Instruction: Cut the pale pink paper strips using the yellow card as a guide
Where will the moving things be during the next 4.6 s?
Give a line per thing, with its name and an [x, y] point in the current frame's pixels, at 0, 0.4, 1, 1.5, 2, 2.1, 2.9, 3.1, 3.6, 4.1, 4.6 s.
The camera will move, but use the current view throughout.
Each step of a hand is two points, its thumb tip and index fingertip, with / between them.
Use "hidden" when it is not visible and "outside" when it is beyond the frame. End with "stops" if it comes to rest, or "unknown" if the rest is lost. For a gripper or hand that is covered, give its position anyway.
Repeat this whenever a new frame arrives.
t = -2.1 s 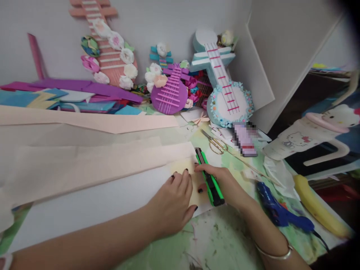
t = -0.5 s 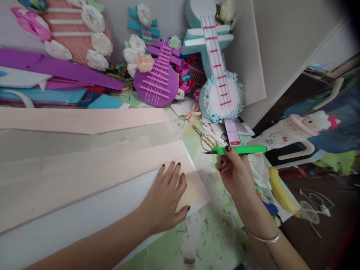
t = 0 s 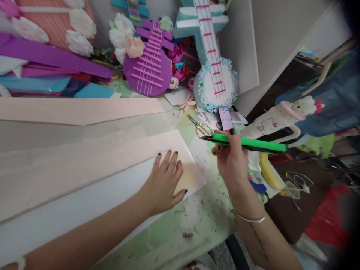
green and black utility knife: [246, 143] [218, 148] [212, 151] [211, 155] [208, 156] [208, 156] [207, 157] [207, 157] [208, 157] stops
right hand: [230, 131]/[220, 134] [194, 147]/[198, 155] [190, 148]/[192, 145] [186, 149]/[190, 150] [184, 150]/[187, 148] [184, 150]/[187, 149] [184, 151]/[186, 151] [184, 151]/[187, 150] [185, 151]/[187, 151] stops

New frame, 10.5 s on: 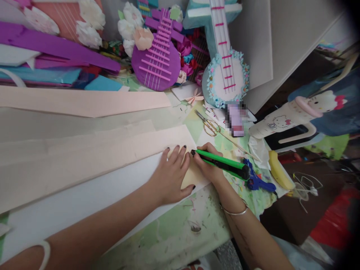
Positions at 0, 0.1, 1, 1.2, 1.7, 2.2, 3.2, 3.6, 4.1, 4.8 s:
green and black utility knife: [220, 162] [221, 163] [223, 164] [223, 164] [224, 163] [229, 166] [226, 167] stops

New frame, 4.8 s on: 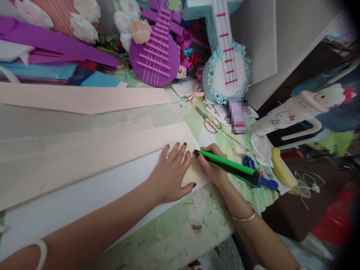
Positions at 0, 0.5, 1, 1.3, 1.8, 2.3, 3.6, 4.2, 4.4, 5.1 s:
green and black utility knife: [227, 166] [228, 167] [228, 167] [228, 168] [228, 168] [228, 168] [229, 173] [229, 174] [231, 175] [232, 176]
right hand: [198, 154]/[202, 154] [197, 155]/[202, 155] [198, 156]/[203, 156] [199, 156]/[203, 156] [199, 156]/[203, 156] [199, 157]/[204, 157] [201, 159]/[204, 160] [202, 160]/[205, 161] stops

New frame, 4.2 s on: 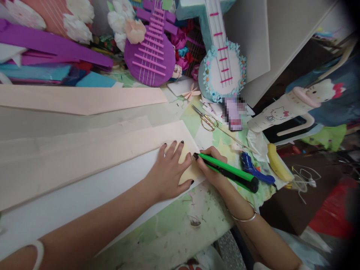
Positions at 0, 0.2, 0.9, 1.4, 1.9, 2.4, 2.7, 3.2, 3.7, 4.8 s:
green and black utility knife: [226, 170] [228, 171] [229, 172] [229, 173] [229, 175] [231, 176] [232, 177] [232, 178] [234, 180] [235, 184]
left hand: [192, 179]/[190, 156] [191, 180]/[190, 156] [191, 180]/[190, 157] [191, 180]/[190, 157] [191, 180]/[190, 157] [192, 180]/[193, 160] [191, 180]/[193, 160] [191, 180]/[193, 159] [191, 181]/[193, 160] [191, 179]/[196, 163]
right hand: [199, 157]/[202, 158] [199, 157]/[203, 158] [200, 158]/[204, 159] [201, 160]/[204, 161] [202, 161]/[205, 162] [202, 162]/[206, 162] [203, 162]/[206, 163] [203, 164]/[206, 165] [205, 166]/[207, 166] [206, 168]/[208, 169]

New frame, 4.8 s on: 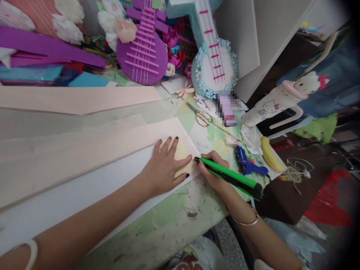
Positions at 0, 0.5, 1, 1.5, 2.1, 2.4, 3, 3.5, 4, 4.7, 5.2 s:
green and black utility knife: [228, 175] [231, 178] [232, 179] [233, 182] [235, 184] [236, 187] [237, 189] [238, 189] [248, 178] [198, 123] [202, 123]
right hand: [201, 162]/[203, 162] [202, 163]/[204, 164] [203, 164]/[206, 165] [204, 165]/[205, 166] [205, 167]/[207, 168] [205, 168]/[207, 170] [207, 170]/[208, 170] [206, 171]/[208, 171] [216, 159]/[218, 158] [177, 125]/[183, 126] [188, 117]/[193, 123]

